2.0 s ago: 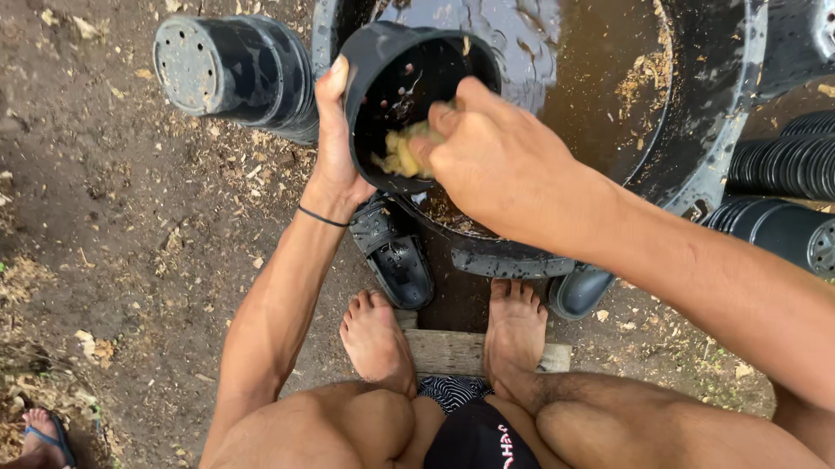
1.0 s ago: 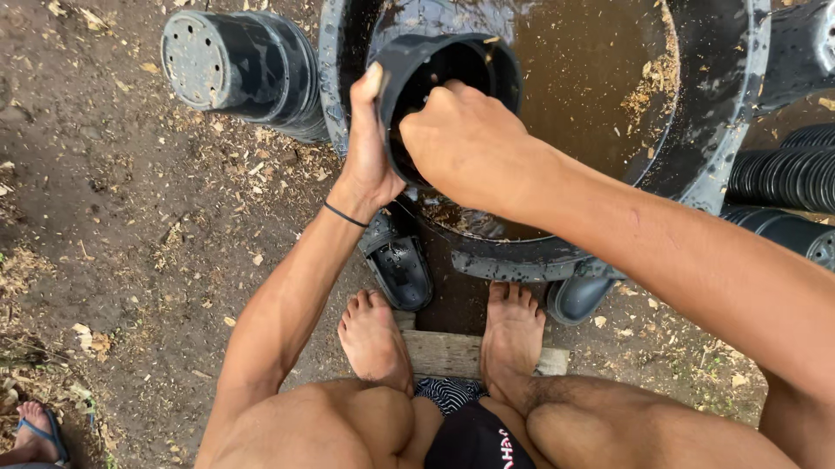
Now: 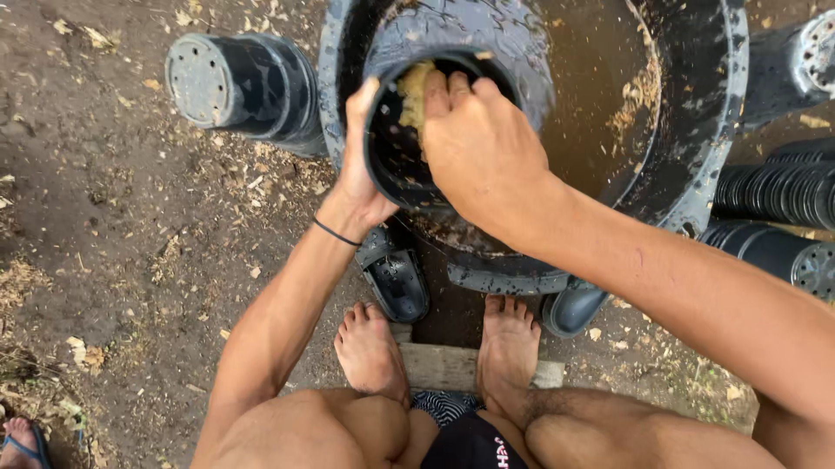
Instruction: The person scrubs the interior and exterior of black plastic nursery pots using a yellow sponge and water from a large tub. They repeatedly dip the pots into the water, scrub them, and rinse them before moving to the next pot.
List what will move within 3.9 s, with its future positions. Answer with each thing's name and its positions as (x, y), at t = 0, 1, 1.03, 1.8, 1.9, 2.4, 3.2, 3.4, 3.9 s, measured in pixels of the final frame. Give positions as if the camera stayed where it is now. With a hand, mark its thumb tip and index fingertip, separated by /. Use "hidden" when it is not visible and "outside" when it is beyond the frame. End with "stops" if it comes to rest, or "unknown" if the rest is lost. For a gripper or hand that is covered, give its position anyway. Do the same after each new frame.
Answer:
black plastic nursery pot: (437, 130) (443, 135) (443, 135) (452, 136) (453, 135) (442, 123) (463, 123) (472, 131) hidden
yellow sponge: (417, 96) (406, 150) (407, 151) (434, 132) (433, 140) (431, 172) (541, 137) stops
left hand: (363, 85)/(438, 92) (382, 94)/(440, 114) (382, 92)/(440, 112) (394, 92)/(433, 139) (393, 89)/(440, 122) (378, 87)/(429, 104) (417, 103)/(394, 45) (427, 143)/(421, 110) (410, 133)/(411, 98)
right hand: (449, 136)/(447, 87) (446, 165)/(427, 149) (441, 165)/(426, 153) (454, 144)/(450, 109) (458, 158)/(454, 145) (445, 157)/(432, 167) (537, 107)/(531, 75) (491, 166)/(493, 119) (484, 166)/(482, 133)

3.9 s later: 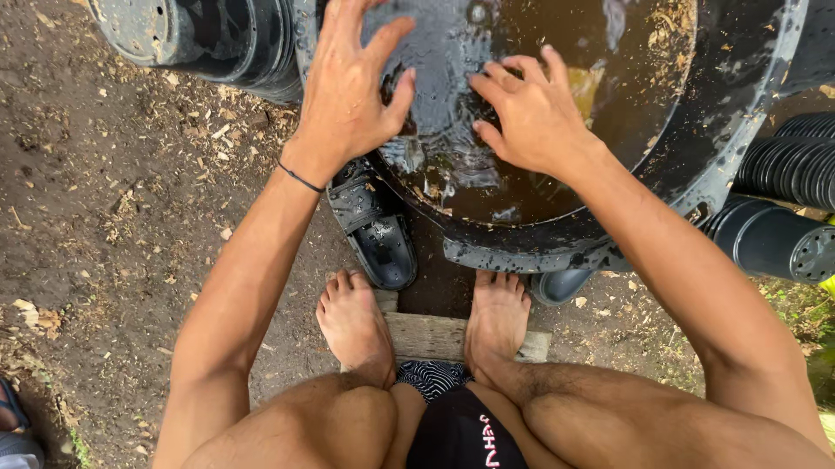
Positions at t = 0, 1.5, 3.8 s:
black plastic nursery pot: hidden (526, 43) (591, 52)
left hand: (398, 76)/(400, 31) (407, 106)/(402, 55) (425, 147)/(431, 103)
right hand: (481, 121)/(481, 81) (573, 51)/(568, 17) (636, 58)/(660, 55)

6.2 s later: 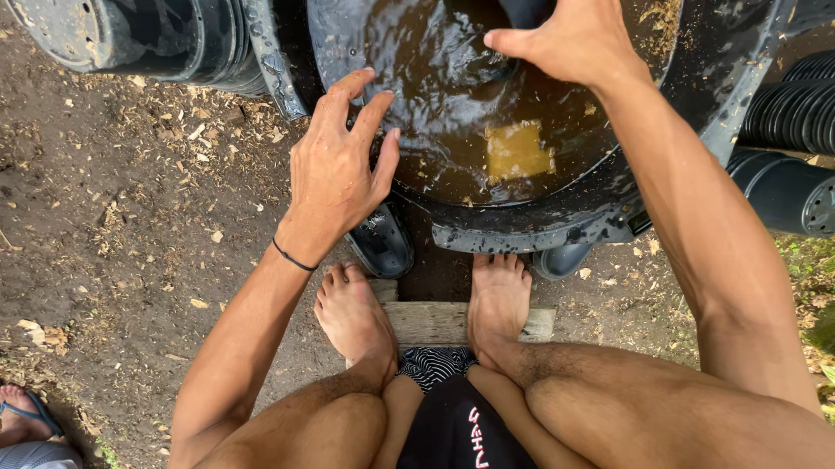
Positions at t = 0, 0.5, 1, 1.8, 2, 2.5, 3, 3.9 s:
black plastic nursery pot: (527, 10) (508, 10) (547, 10) (473, 66) (475, 71) (469, 71) (453, 56) (428, 82)
left hand: (391, 134)/(387, 96) (398, 142)/(397, 102) (415, 154)/(422, 114) (399, 128)/(421, 73) (402, 141)/(435, 91) (394, 137)/(424, 85) (464, 184)/(468, 109) (415, 152)/(410, 140)
right hand: (501, 43)/(535, 7) (503, 56)/outside (544, 45)/(588, 0) (502, 99)/(525, 5) (501, 95)/(517, 6) (494, 109)/outside (488, 71)/outside (459, 144)/(475, 26)

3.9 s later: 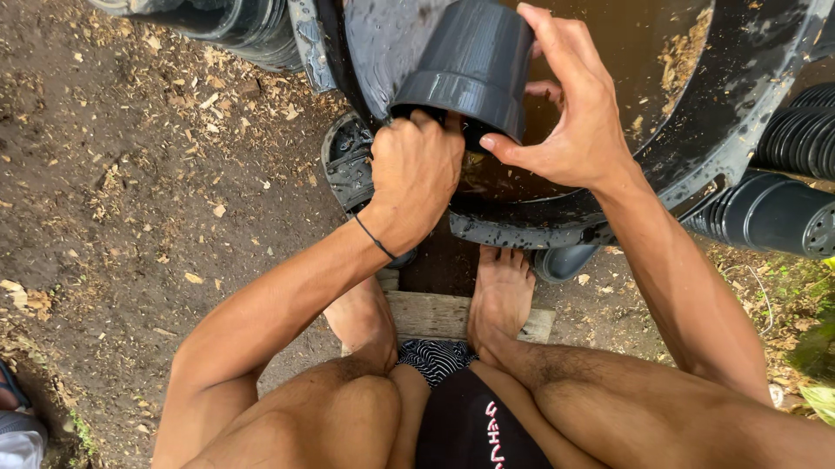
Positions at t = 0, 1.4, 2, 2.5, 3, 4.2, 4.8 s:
black plastic nursery pot: (467, 72) (486, 73) (485, 77) (468, 80) (464, 77) (515, 62) (500, 68)
left hand: (438, 144)/(434, 132) (464, 152)/(497, 68) (466, 143)/(471, 75) (446, 130)/(438, 138) (457, 140)/(451, 114) (453, 127)/(455, 46) (454, 120)/(474, 52)
right hand: (488, 138)/(525, 20) (505, 153)/outside (513, 141)/(542, 1) (492, 141)/(516, 37) (489, 135)/(502, 40) (539, 96)/(573, 10) (522, 106)/(552, 24)

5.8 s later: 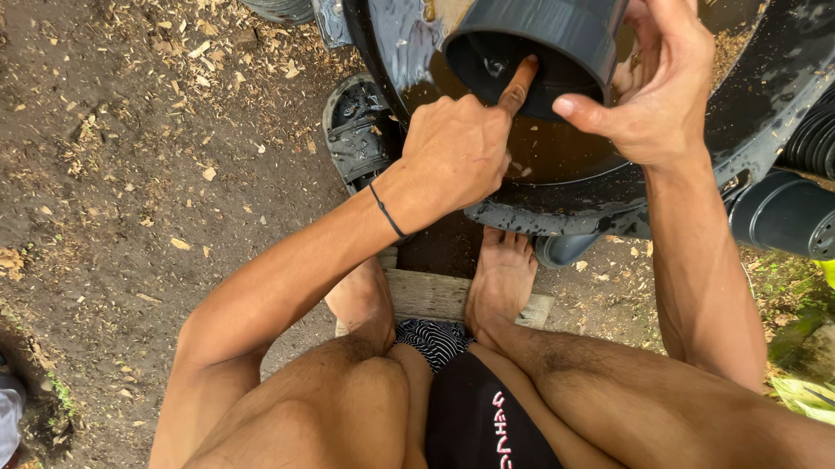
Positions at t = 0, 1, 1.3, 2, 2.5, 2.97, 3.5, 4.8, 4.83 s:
black plastic nursery pot: (538, 46) (596, 26) (625, 25) outside outside outside outside outside outside
left hand: (489, 143)/(517, 50) (462, 112)/(451, 90) (459, 116)/(444, 102) (458, 130)/(456, 104) (455, 145)/(456, 117) (441, 150)/(447, 124) (442, 150)/(452, 127) (424, 132)/(425, 119) (416, 134)/(417, 119)
right hand: (548, 106)/outside (560, 71)/(607, 12) (598, 65)/(668, 8) (568, 21)/outside (639, 77)/outside (712, 82)/(830, 21) (703, 121)/outside (753, 223)/outside (770, 239)/outside

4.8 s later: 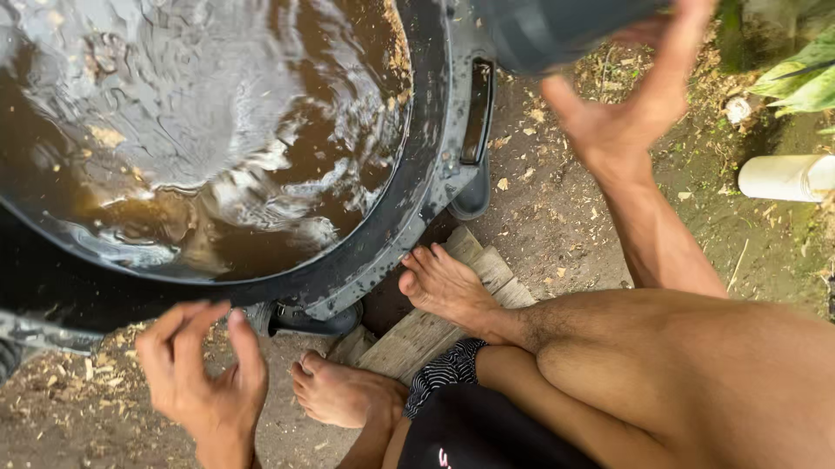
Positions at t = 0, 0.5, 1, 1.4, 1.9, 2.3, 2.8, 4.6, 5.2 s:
black plastic nursery pot: (568, 23) outside hidden hidden hidden hidden hidden hidden hidden
left hand: (231, 314)/(217, 309) (219, 323)/(215, 325) (177, 351)/(172, 354) outside unknown
right hand: (555, 76)/(683, 12) (595, 53)/outside (576, 39)/outside (453, 149)/(451, 126) (460, 160)/(459, 145) (401, 130)/(390, 90) unknown

